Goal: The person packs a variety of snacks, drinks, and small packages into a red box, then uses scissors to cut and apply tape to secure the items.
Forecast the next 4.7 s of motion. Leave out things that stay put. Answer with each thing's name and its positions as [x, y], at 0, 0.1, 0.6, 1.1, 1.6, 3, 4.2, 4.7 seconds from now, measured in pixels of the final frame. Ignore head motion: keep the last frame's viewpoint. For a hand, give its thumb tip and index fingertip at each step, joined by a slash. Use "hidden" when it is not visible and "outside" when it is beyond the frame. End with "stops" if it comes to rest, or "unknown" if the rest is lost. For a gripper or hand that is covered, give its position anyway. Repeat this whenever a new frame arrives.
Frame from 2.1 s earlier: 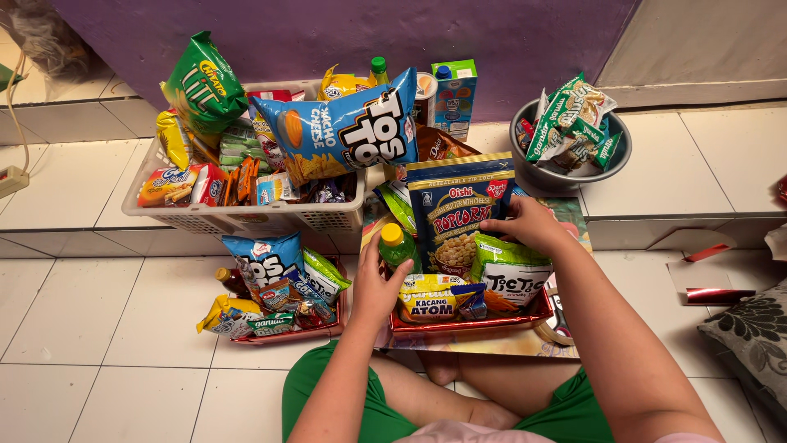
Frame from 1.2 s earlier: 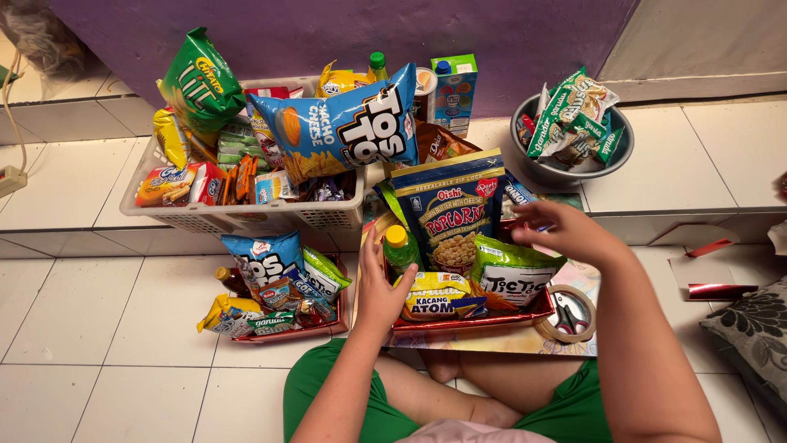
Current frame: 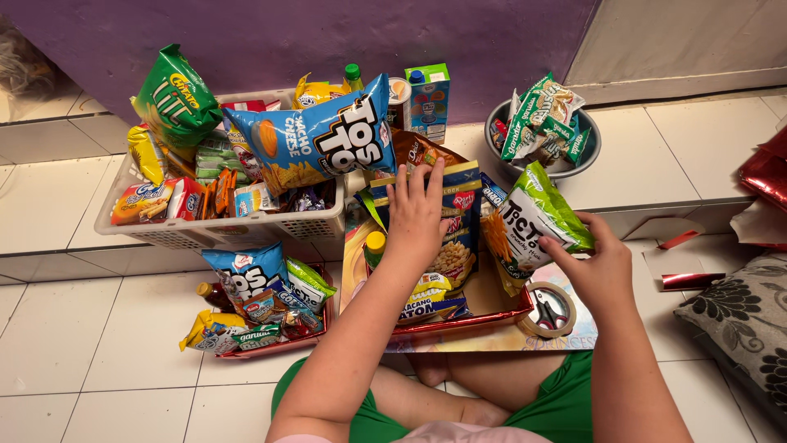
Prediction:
dark blue Oishi popcorn bag: [445, 221] [445, 225] [443, 232] [446, 235] [450, 235] [439, 238] [436, 225] [443, 242]
green and white TicTac snack bag: [531, 226] [528, 226] [499, 231] [498, 239] [500, 238] [488, 260] [503, 245] [505, 245]
left hand: [445, 220]/[439, 162] [443, 226]/[439, 169] [440, 231]/[441, 176] [447, 237]/[453, 177] [451, 241]/[463, 182] [414, 256]/[376, 194] [414, 242]/[384, 183] [425, 236]/[384, 172]
right hand: [543, 241]/[574, 214] [543, 242]/[568, 213] [505, 234]/[514, 201] [501, 245]/[501, 213] [496, 237]/[493, 208] [468, 244]/[471, 217] [497, 265]/[534, 203] [497, 255]/[520, 223]

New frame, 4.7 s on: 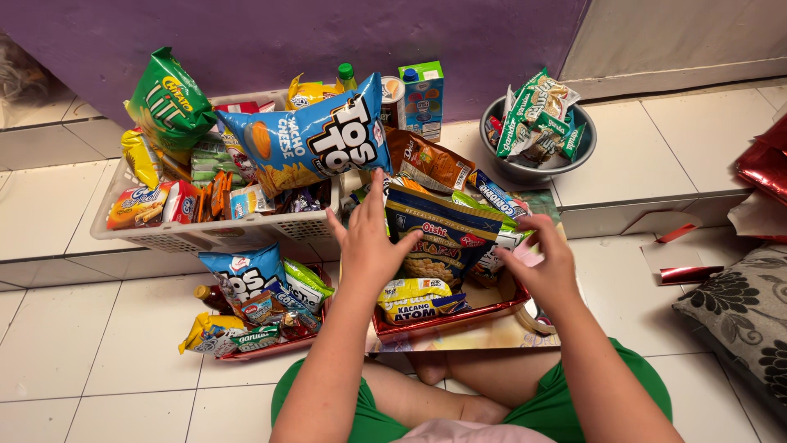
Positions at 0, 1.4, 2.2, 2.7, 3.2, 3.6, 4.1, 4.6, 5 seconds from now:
dark blue Oishi popcorn bag: [438, 240] [435, 242] [428, 234] [428, 235] [433, 230] [433, 230] [443, 224] stops
yellow Kacang Atom bag: [412, 300] [412, 300] [412, 300] [412, 300] [412, 299] [411, 284] [403, 285] stops
left hand: [420, 235]/[378, 171] [397, 272]/[363, 214] [398, 225]/[379, 214] [399, 227]/[372, 208] [393, 281]/[360, 258] [399, 263]/[365, 239] [395, 267]/[362, 240] stops
right hand: [492, 252]/[515, 220] [462, 263]/[482, 244] [464, 271]/[470, 283] [466, 273]/[471, 284] [506, 257]/[508, 259] [509, 254]/[521, 220] [487, 245]/[495, 226] [537, 152]/[527, 144] [524, 157]/[522, 154]

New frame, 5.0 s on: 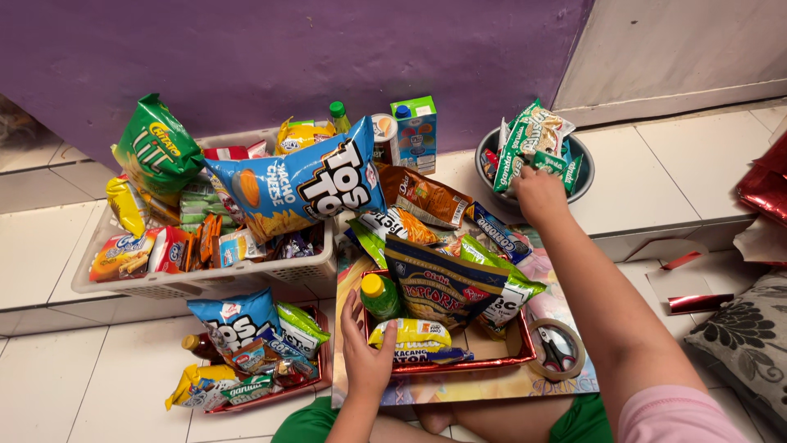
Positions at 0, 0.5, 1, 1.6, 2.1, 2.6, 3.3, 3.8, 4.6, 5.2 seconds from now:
green Garuda Pilus packet: [550, 169] [556, 177] [543, 315] [506, 326] [557, 299] [497, 324] [491, 330] [494, 333] stops
small dark blue snack packet: [450, 356] [450, 356] [450, 356] [450, 356] [450, 356] [448, 337] [456, 324] [455, 327] [447, 344] [449, 358]
yellow Kacang Atom bag: [412, 341] [412, 341] [412, 341] [412, 341] [417, 348] [387, 330] [388, 332] [391, 330] [404, 333] [414, 336]
left hand: [389, 323]/[354, 294] [385, 334]/[347, 306] [464, 351]/[456, 320] [470, 339]/[454, 340] [426, 340]/[426, 335] [440, 340]/[438, 328] [449, 316]/[452, 294] [446, 343]/[444, 302] [448, 355]/[442, 322] [444, 384]/[426, 359]
right hand: [523, 191]/[521, 188] [570, 160]/[578, 166] [557, 297]/[560, 295] [533, 357]/[521, 304] [581, 315]/[580, 297] [512, 323]/[501, 304] [495, 335]/[494, 315] [512, 337]/[504, 319] [545, 252]/[546, 261] [491, 179]/[486, 167]

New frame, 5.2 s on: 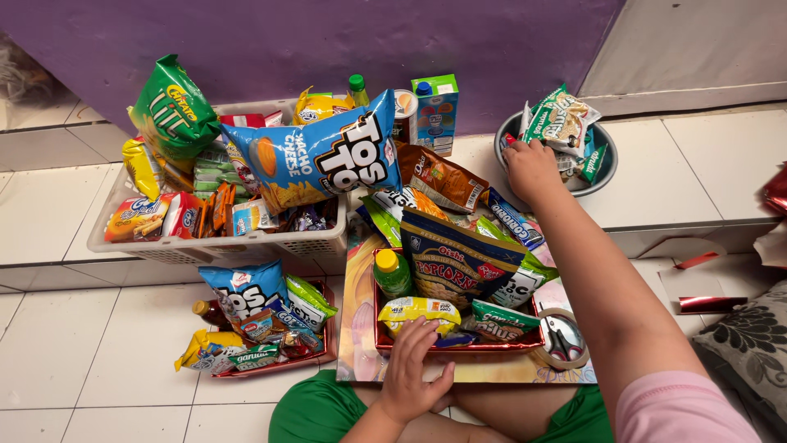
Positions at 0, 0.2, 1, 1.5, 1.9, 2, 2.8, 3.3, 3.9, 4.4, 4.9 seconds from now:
small red snack packet: hidden hidden hidden [541, 130] [605, 164] [676, 174] [548, 440] outside outside outside outside
strip of red snack packets: [510, 143] [510, 144] [513, 149] [526, 154] [556, 214] [615, 241] outside outside outside outside outside
left hand: [451, 361]/[435, 335] [446, 358]/[430, 328] [449, 354]/[433, 323] [446, 359]/[426, 323] [438, 362]/[412, 322] [447, 359]/[432, 321] [535, 425]/[508, 427] [508, 427]/[479, 431] [513, 419]/[481, 431] outside outside
right hand: [509, 163]/[505, 151] [510, 170]/[508, 156] [528, 157]/[515, 158] [562, 139]/[557, 130] [638, 183]/[646, 175] [699, 220]/[709, 226] outside/[529, 377] [513, 432]/[525, 430] [513, 424]/[541, 437] outside outside

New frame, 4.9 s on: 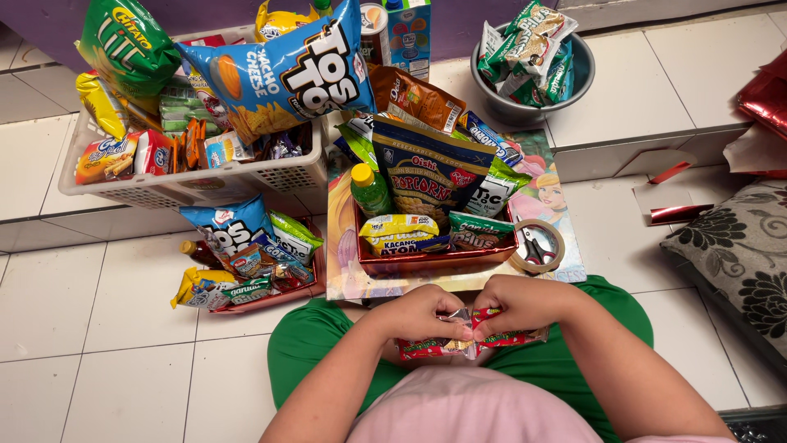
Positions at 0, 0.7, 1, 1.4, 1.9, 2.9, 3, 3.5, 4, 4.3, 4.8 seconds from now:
dark blue Oishi popcorn bag: [427, 170] [427, 170] [427, 170] [427, 170] [427, 170] [427, 170] [427, 170] [427, 170] [427, 170] [427, 170] [417, 142]
small red snack packet: [507, 329] [503, 319] [516, 301] [498, 322] [677, 155] [559, 91] [578, 105] [520, 217] [491, 194] [487, 196] [473, 199]
strip of red snack packets: [434, 343] [431, 335] [429, 332] [451, 307] [621, 102] [495, 43] [484, 67] stops
yellow Kacang Atom bag: [398, 234] [398, 234] [398, 234] [398, 234] [398, 234] [398, 234] [398, 234] [398, 234] [380, 231] [414, 236] [414, 236]
left hand: [465, 337]/[456, 337] [467, 339]/[452, 331] [462, 337]/[455, 332] [475, 273]/[477, 272] [410, 259]/[411, 249] [392, 246]/[394, 239] [390, 242]/[394, 235] [422, 257]/[412, 233] [437, 241]/[428, 209] [450, 214]/[462, 203] [436, 189]/[444, 172]
right hand: [474, 340]/[506, 329] [471, 337]/[496, 323] [486, 330]/[514, 311] [464, 321]/[480, 326] [670, 99]/[698, 86] [589, 44]/[591, 72] [614, 61]/[605, 69] [538, 195]/[543, 193] [508, 178]/[509, 169] [504, 180]/[499, 172] [477, 186]/[473, 180]

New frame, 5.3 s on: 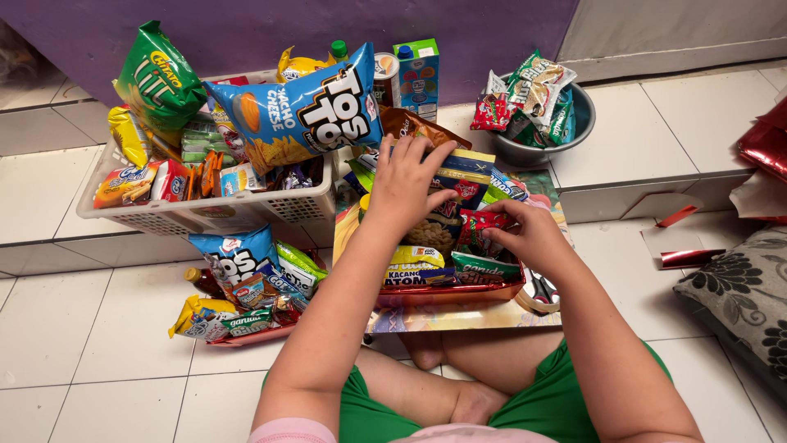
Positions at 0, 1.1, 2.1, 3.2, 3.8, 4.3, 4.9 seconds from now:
green Garuda Pilus packet: [484, 269] [484, 269] [483, 262] [474, 261] [498, 259] stops
small red snack packet: [483, 231] [469, 236] [456, 253] [463, 249] [483, 225] [484, 256] [468, 275]
small dark blue snack packet: [437, 276] [437, 276] [437, 276] [441, 257] [451, 250] [447, 238] [453, 238]
left hand: [452, 196]/[451, 143] [451, 232]/[449, 225] [446, 241]/[449, 237] [432, 262]/[428, 248] [440, 250]/[436, 236] [437, 238]/[429, 230] [447, 246]/[439, 227]
right hand: [486, 234]/[486, 210] [480, 242]/[478, 218] [498, 259]/[493, 248] [461, 259]/[460, 243] [506, 214]/[503, 209] [505, 235]/[502, 232] [515, 243]/[513, 234]

